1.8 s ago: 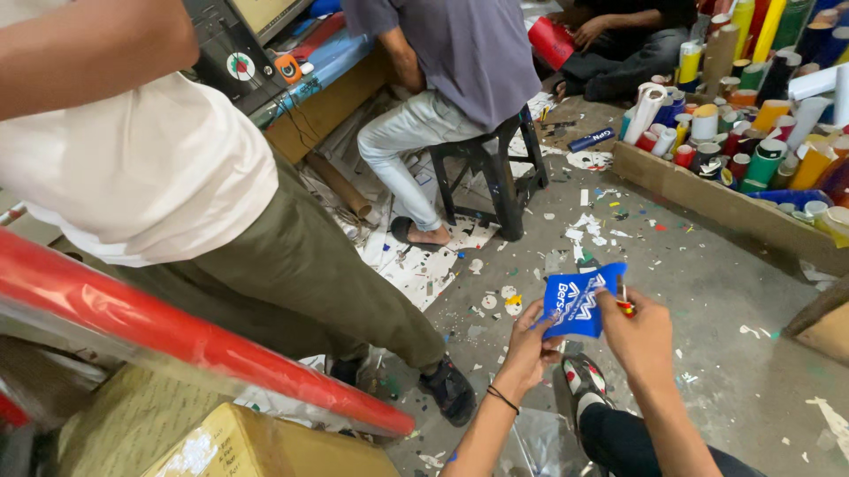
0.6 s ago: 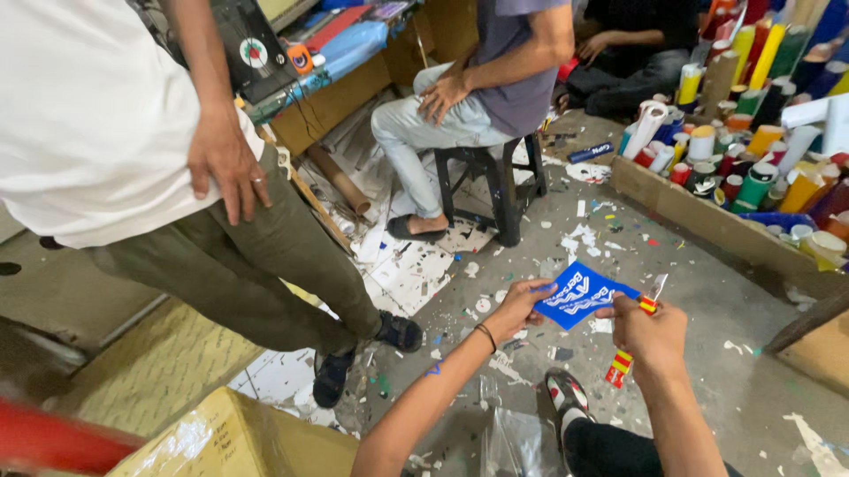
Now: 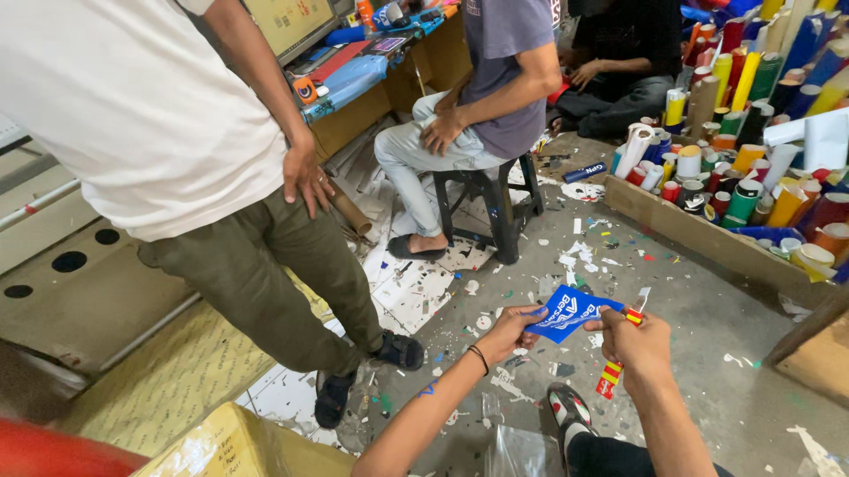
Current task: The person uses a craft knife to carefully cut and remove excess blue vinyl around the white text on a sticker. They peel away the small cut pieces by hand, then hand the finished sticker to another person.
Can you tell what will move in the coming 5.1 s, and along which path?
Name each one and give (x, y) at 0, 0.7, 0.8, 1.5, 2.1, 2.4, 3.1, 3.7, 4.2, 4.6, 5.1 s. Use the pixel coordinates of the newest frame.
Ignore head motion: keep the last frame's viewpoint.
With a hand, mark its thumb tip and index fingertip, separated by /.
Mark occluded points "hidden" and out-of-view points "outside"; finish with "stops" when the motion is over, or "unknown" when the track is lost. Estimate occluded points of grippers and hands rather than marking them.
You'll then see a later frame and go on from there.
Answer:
blue vinyl sticker with white text: (569, 313) (558, 308) (551, 294) (333, 10) stops
red and yellow craft knife: (622, 344) (617, 339) (618, 335) (567, 332) (534, 354) (534, 362) (543, 387) (553, 394) (549, 399) stops
small blue vinyl scraps: (536, 313) (530, 307) (500, 299) (427, 438) outside (439, 424) (482, 411) (486, 425) (484, 435) stops
left hand: (546, 311)/(555, 312) (535, 306)/(545, 307) (503, 298)/(517, 315) (436, 433)/(443, 423) (411, 472)/(421, 473) (437, 424)/(441, 428) (476, 415)/(491, 416) (486, 416)/(493, 408) (481, 423)/(494, 413) stops
right hand: (605, 308)/(597, 320) (599, 301)/(589, 311) (601, 297)/(593, 297) (573, 283)/(572, 284) (522, 337)/(516, 327) (522, 352)/(515, 339) (530, 373)/(518, 354) (536, 382)/(527, 360) stops

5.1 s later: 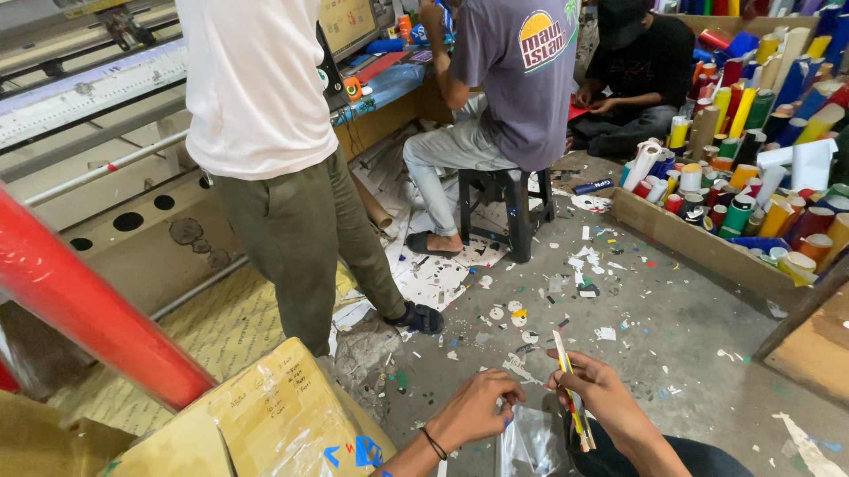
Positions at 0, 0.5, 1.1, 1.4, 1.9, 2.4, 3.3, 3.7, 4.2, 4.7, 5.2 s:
red and yellow craft knife: (572, 391) (569, 389) (568, 388) (560, 390) (543, 383) (555, 356) (553, 357) (553, 357) (554, 355) stops
left hand: (506, 412)/(517, 400) (499, 405)/(515, 398) (506, 408)/(518, 399) (506, 410)/(518, 396) (505, 417)/(515, 408) (513, 425)/(515, 421) (505, 408)/(518, 405) (492, 408)/(514, 402) (491, 407)/(508, 402) (490, 406)/(508, 402) (495, 412)/(501, 413)
right hand: (559, 378)/(547, 355) (556, 377)/(545, 354) (554, 377)/(544, 355) (548, 381)/(541, 365) (528, 379)/(525, 354) (541, 346)/(536, 328) stops

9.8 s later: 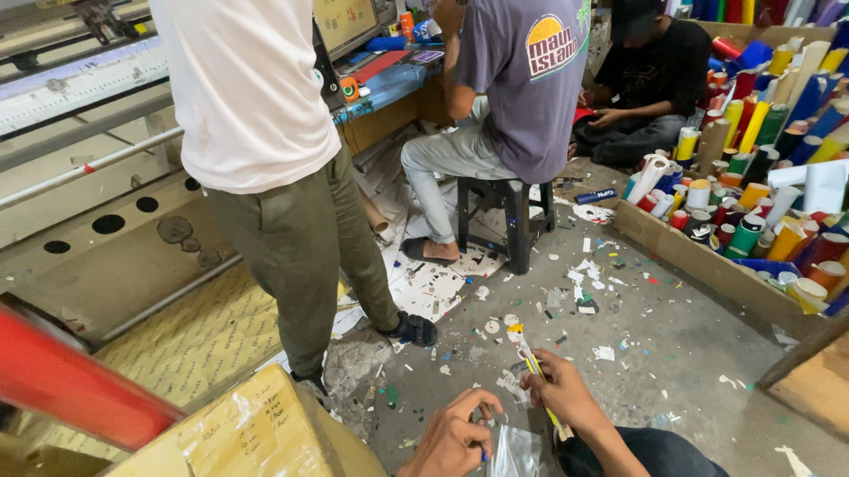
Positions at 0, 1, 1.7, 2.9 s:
small blue vinyl scraps: (483, 454) (468, 397) (484, 429) (485, 441)
left hand: (479, 448)/(480, 449) (475, 394)/(484, 383) (487, 424)/(494, 412) (486, 429)/(494, 416)
right hand: (526, 378)/(521, 357) (518, 382)/(510, 363) (516, 374)/(509, 357) (513, 381)/(506, 366)

